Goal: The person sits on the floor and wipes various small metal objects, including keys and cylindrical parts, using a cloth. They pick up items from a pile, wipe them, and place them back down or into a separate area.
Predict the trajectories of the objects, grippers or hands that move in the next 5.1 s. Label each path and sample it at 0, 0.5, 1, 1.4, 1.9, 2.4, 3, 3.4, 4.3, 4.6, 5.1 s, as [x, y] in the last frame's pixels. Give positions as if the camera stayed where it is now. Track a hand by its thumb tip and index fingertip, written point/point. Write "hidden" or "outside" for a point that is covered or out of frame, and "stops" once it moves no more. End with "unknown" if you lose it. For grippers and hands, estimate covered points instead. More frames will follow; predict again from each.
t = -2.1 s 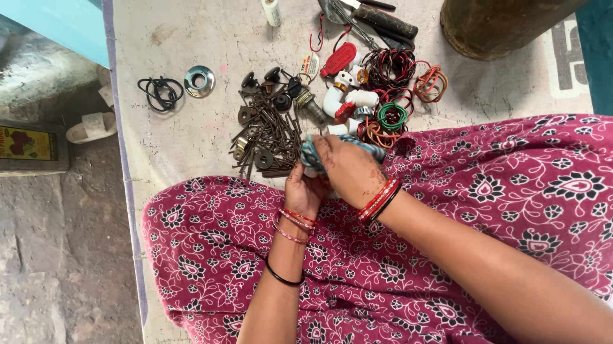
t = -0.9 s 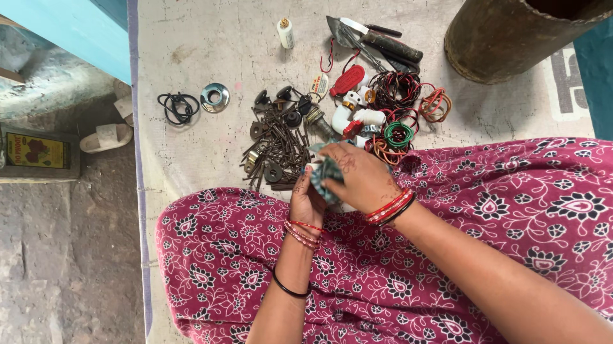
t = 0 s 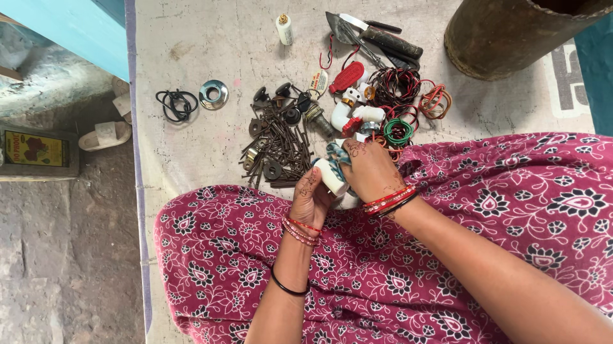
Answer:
blue striped cloth: [338, 158] [330, 164] [332, 165] [326, 170] [337, 155] [344, 150] [344, 150] [344, 150] [355, 143] [409, 121] [397, 125]
white cylinder with blue tip: [329, 176] [333, 189] [321, 170] [325, 177] [330, 185] [304, 152] [270, 60] [272, 33] stops
left hand: [315, 170]/[327, 164] [323, 173]/[326, 166] [322, 172]/[319, 162] [326, 176]/[331, 172] [330, 175]/[333, 170] [303, 150]/[308, 152] [279, 76]/[262, 66] [279, 57]/[265, 46] [351, 123]/[343, 116] [357, 84]/[353, 86] [317, 127]/[308, 113]
right hand: [342, 162]/[347, 154] [325, 160]/[332, 160] [329, 173]/[340, 161] [323, 166]/[327, 152] [339, 144]/[347, 134] [348, 119]/[358, 95] [336, 98]/[339, 76] [331, 99]/[334, 84] [364, 140]/[353, 97] [434, 102]/[421, 78] [391, 107]/[406, 95]

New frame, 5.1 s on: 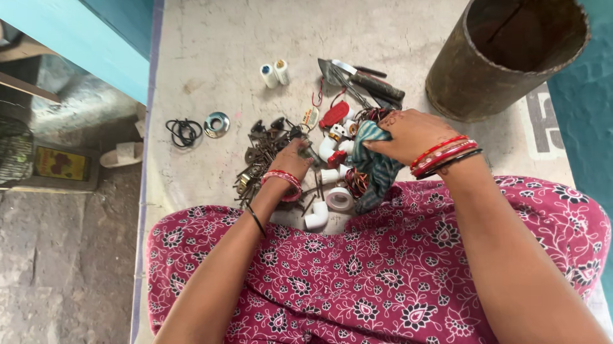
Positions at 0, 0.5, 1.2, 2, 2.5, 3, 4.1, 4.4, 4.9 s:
blue striped cloth: [375, 162] [367, 163] [340, 160] [335, 173] [353, 143] [342, 192] [348, 171] [344, 165] [360, 145]
threaded metal pipe fitting: [308, 153] [306, 152] [323, 164] [311, 183] [327, 181] [320, 191] [350, 201] [354, 196] [384, 185]
left hand: [311, 160]/[305, 147] [320, 171]/[314, 162] [321, 179]/[320, 160] [321, 188]/[311, 168] [324, 176]/[331, 184] [331, 192]/[313, 161] [353, 201]/[345, 196] [353, 196]/[340, 185] [338, 160]/[357, 183]
right hand: [369, 146]/[386, 137] [363, 146]/[376, 137] [331, 162]/[325, 143] [320, 169]/[348, 173] [343, 103]/[347, 125] [316, 159]/[332, 156] [338, 170]/[351, 177] [336, 163]/[352, 171] [347, 141]/[349, 143]

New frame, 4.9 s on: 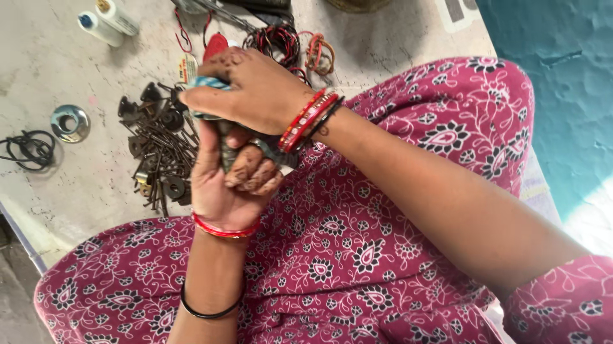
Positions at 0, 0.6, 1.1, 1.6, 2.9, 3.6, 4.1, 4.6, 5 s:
blue striped cloth: [216, 96] [229, 94] [273, 98] [265, 127] [272, 130] [279, 140] [284, 146] [288, 151] [267, 151]
threaded metal pipe fitting: [233, 145] [238, 131] [242, 119] hidden hidden hidden hidden hidden hidden
left hand: [201, 125]/[231, 144] [238, 130]/[256, 140] [258, 117]/[250, 112] [247, 132]/[257, 138] [254, 127]/[263, 142] [261, 127]/[269, 141] [265, 126]/[271, 141] [262, 125]/[266, 141] [249, 144]/[257, 157]
right hand: [188, 99]/[205, 97] [215, 105]/[247, 95] [245, 103]/[259, 80] [232, 102]/[244, 90] [239, 99]/[245, 104] [245, 100]/[245, 97] unknown

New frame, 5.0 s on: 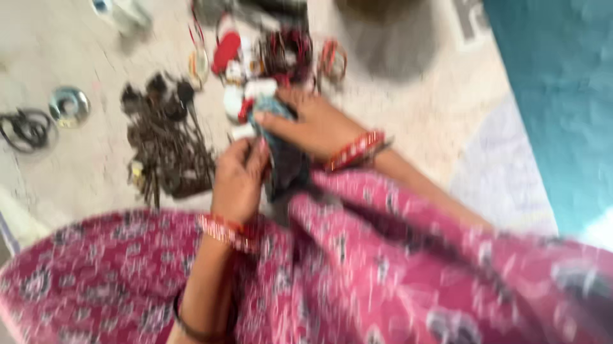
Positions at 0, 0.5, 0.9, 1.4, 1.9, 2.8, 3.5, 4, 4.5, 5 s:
blue striped cloth: [283, 148] [286, 138] [271, 134] [313, 96] [354, 20] [337, 124] [319, 122] [310, 127] [322, 130] [314, 98]
threaded metal pipe fitting: hidden [248, 136] [229, 130] [266, 78] [264, 73] [287, 95] [246, 91] [229, 103] [247, 107] [229, 109]
left hand: [264, 138]/[269, 153] [245, 135]/[255, 141] [240, 129]/[249, 129] [275, 89]/[261, 87] [259, 70]/[271, 73] [261, 78]/[290, 89] [237, 83]/[245, 77] [206, 88]/[234, 78] [240, 88]/[240, 88] [215, 96]/[210, 93]
right hand: [262, 120]/[271, 98] [272, 124]/[262, 103] [264, 131]/[253, 82] [269, 34]/[279, 62] outside [281, 17]/[309, 46] [273, 62]/[286, 63] [303, 136]/[270, 93] [306, 129]/[293, 108] [305, 29]/[323, 43]

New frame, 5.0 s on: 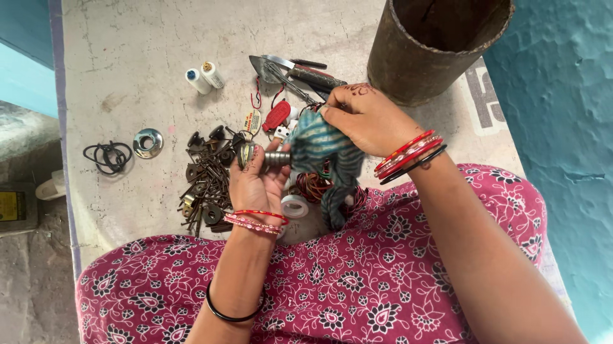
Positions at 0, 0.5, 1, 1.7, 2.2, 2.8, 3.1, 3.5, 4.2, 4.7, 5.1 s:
blue striped cloth: [326, 158] [321, 168] [331, 176] [291, 151] [308, 172] [327, 154] [313, 138] [300, 146] [300, 132] [325, 166] [334, 166]
threaded metal pipe fitting: [263, 158] [266, 153] [282, 163] [273, 161] [283, 152] [296, 139] [288, 132] [248, 126] [238, 85] [234, 80] [234, 80]
left hand: [255, 147]/[252, 144] [256, 141]/[264, 140] [268, 146]/[279, 151] [260, 139]/[270, 137] [272, 140]/[272, 142] [303, 155]/[279, 132] [305, 150]/[287, 117] [251, 141]/[248, 129] [252, 100]/[231, 90] [244, 143]/[238, 131] [311, 195]/[300, 167]
right hand: [324, 112]/[337, 120] [314, 160]/[295, 146] [312, 143]/[314, 137] [281, 164]/[283, 127] [287, 173]/[298, 159] [312, 96]/[311, 124] [300, 86]/[292, 106] [300, 111]/[296, 119] [298, 111]/[285, 103] [304, 106]/[310, 103] [317, 117]/[327, 107]

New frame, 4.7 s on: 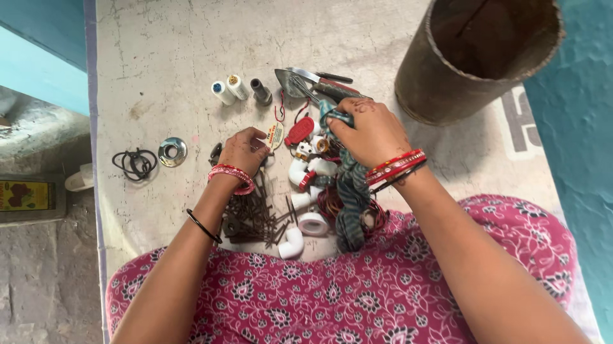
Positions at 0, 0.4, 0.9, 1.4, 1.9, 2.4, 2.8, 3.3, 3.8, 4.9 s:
blue striped cloth: [349, 182] [358, 183] [360, 180] [365, 185] [348, 174] [354, 173] [356, 178] [363, 141] [361, 176] [382, 173]
short white plastic fitting: hidden [331, 171] [331, 171] [320, 146] [309, 118] [311, 119] [331, 148] [326, 117] [350, 121] [331, 171]
white tap with red handle: [301, 175] [301, 175] [310, 190] [303, 219] stops
left hand: [267, 150]/[262, 138] [331, 205]/[321, 177] [311, 175]/[306, 163] [319, 181]/[333, 161] [305, 109]/[306, 113] [312, 111]/[318, 111] [324, 119]/[337, 110] [320, 120]/[330, 124] [351, 126]/[354, 129] [311, 162]/[305, 153]
right hand: [331, 121]/[337, 117] [343, 133]/[354, 123] [349, 136]/[355, 125] [352, 135]/[354, 130] [340, 164]/[324, 131] [328, 131]/[320, 122] [337, 122]/[323, 131] [374, 65]/[367, 68] [357, 90]/[347, 115] [384, 99]/[396, 105]

